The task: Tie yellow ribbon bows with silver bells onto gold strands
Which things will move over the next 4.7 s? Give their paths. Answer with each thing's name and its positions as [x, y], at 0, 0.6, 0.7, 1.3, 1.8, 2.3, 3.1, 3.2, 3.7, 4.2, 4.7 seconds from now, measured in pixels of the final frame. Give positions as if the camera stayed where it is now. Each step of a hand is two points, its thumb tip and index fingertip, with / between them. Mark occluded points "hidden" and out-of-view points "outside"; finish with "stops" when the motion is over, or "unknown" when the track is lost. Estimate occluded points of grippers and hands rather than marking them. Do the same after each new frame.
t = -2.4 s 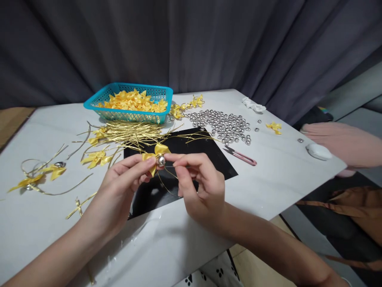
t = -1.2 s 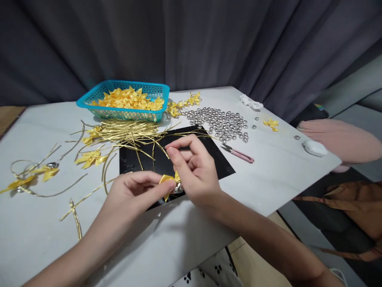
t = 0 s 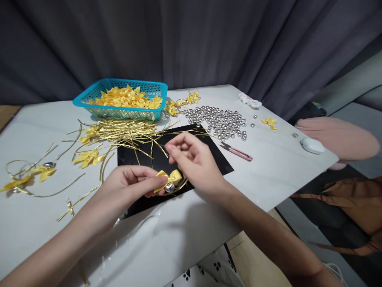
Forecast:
yellow ribbon bow with silver bell: [169, 181] [152, 154] [152, 154] [152, 154] [145, 152] [154, 161] [160, 176] stops
gold thread with needle: [173, 163] [165, 173] [166, 174] [152, 181] [158, 181] [164, 181] [170, 185] stops
left hand: [170, 178]/[164, 191] [150, 154]/[148, 159] [149, 154]/[147, 158] [146, 158]/[147, 159] [144, 154]/[150, 154] [152, 158]/[140, 176] [163, 171]/[145, 186] [163, 171]/[146, 187] [164, 172]/[151, 188] stops
right hand: [168, 148]/[168, 152] [161, 171]/[153, 194] [160, 175]/[149, 179] [157, 185]/[151, 187] [166, 177]/[165, 177] [161, 171]/[168, 168] [160, 176]/[169, 173] [161, 178]/[169, 174] [163, 179]/[171, 174] [158, 181]/[170, 176] [156, 182]/[169, 175]

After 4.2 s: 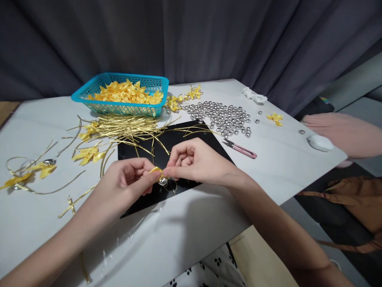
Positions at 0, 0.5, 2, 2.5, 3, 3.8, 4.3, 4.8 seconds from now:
yellow ribbon bow with silver bell: [161, 175] [161, 175] [160, 168] [160, 167] [151, 158] [140, 151] [132, 145] [140, 151]
gold thread with needle: [172, 184] [171, 185] [170, 183] [171, 185] [164, 154] [154, 175] [162, 192] [163, 191]
left hand: [167, 173]/[153, 188] [165, 172]/[153, 187] [166, 171]/[159, 178] [160, 166]/[150, 180] [154, 158]/[142, 169] [137, 156]/[118, 156] [131, 148]/[114, 146] [141, 151]/[121, 162]
right hand: [159, 180]/[171, 174] [157, 181]/[170, 173] [166, 171]/[169, 172] [168, 143]/[158, 157] [181, 136]/[179, 148] [186, 211]/[162, 197] [198, 261]/[188, 256] [173, 235]/[162, 236]

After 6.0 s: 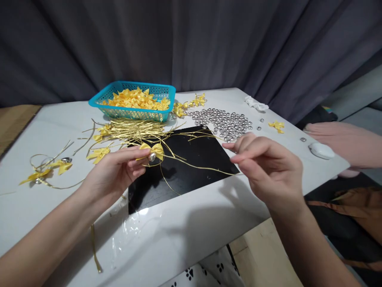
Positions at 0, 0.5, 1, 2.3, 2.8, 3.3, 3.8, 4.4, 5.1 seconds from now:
yellow ribbon bow with silver bell: [152, 152] [161, 164] [165, 167] [163, 163] [162, 161] [163, 162] stops
gold thread with needle: [199, 167] [180, 183] [168, 193] [171, 184] [170, 182] [170, 185] [170, 188] stops
left hand: [153, 152]/[141, 155] [161, 163]/[147, 166] [168, 166]/[155, 171] [165, 162]/[143, 177] [169, 160]/[147, 177] [167, 162]/[144, 178] [168, 162]/[140, 187] stops
right hand: [233, 161]/[230, 167] [200, 199]/[204, 206] [155, 247]/[163, 246] [181, 169]/[169, 167] [179, 170]/[169, 169] [179, 170]/[169, 168] [179, 172]/[168, 169] stops

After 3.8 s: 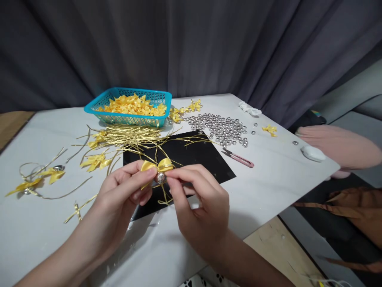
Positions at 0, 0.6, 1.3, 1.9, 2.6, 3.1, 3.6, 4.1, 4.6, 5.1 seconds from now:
left hand: [164, 171]/[134, 197] [163, 173]/[134, 199] [162, 172]/[135, 200] [164, 170]/[136, 199] [164, 168]/[141, 193] [163, 168]/[140, 190] [163, 172]/[145, 187] [161, 171]/[137, 195] [158, 172]/[137, 201] [152, 174]/[129, 208]

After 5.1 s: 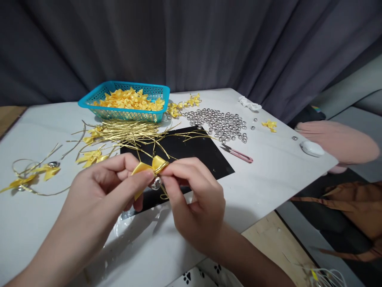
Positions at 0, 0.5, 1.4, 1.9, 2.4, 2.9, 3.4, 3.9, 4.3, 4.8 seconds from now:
yellow ribbon bow with silver bell: [152, 172] [152, 173] [149, 175] [153, 178] [156, 177] [154, 175] [162, 171] [159, 166] [158, 165] [164, 170]
gold thread with needle: [163, 195] [164, 195] [161, 196] [165, 199] [168, 206] [165, 189] [176, 162] [183, 156] [194, 148] [201, 151]
left hand: [147, 169]/[124, 203] [152, 171]/[129, 201] [152, 171]/[128, 199] [156, 172]/[127, 204] [155, 174]/[126, 204] [159, 171]/[137, 193] [162, 171]/[146, 183] [161, 168]/[150, 174] [159, 166]/[148, 171] [165, 170]/[154, 176]

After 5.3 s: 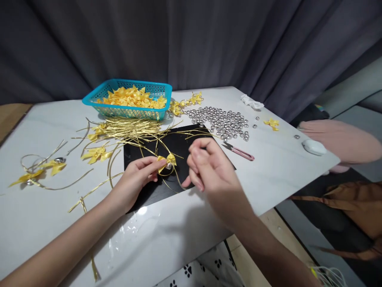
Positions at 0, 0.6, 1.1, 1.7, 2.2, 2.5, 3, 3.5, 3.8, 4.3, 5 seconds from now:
yellow ribbon bow with silver bell: [168, 162] [168, 159] [170, 164] [173, 165] [171, 165] [175, 164] [177, 165] [174, 164] [173, 165] stops
gold thread with needle: [180, 183] [179, 180] [175, 184] [177, 183] [180, 172] [194, 176] [223, 162] [184, 177] [181, 173] stops
left hand: [168, 160]/[163, 167] [166, 160]/[164, 163] [170, 164]/[170, 168] [170, 167]/[170, 170] [176, 172]/[176, 175] [178, 166]/[177, 170] [175, 164]/[173, 170] [174, 166]/[173, 171] [172, 165]/[172, 169] [170, 166]/[169, 170] [173, 169]/[171, 171]
right hand: [191, 148]/[191, 153] [194, 157]/[191, 156] [178, 163]/[176, 166] [192, 171]/[185, 169] [185, 181]/[176, 180] [204, 158]/[202, 161] [305, 113]/[293, 127] [184, 170]/[181, 174] [184, 169]/[177, 172] stops

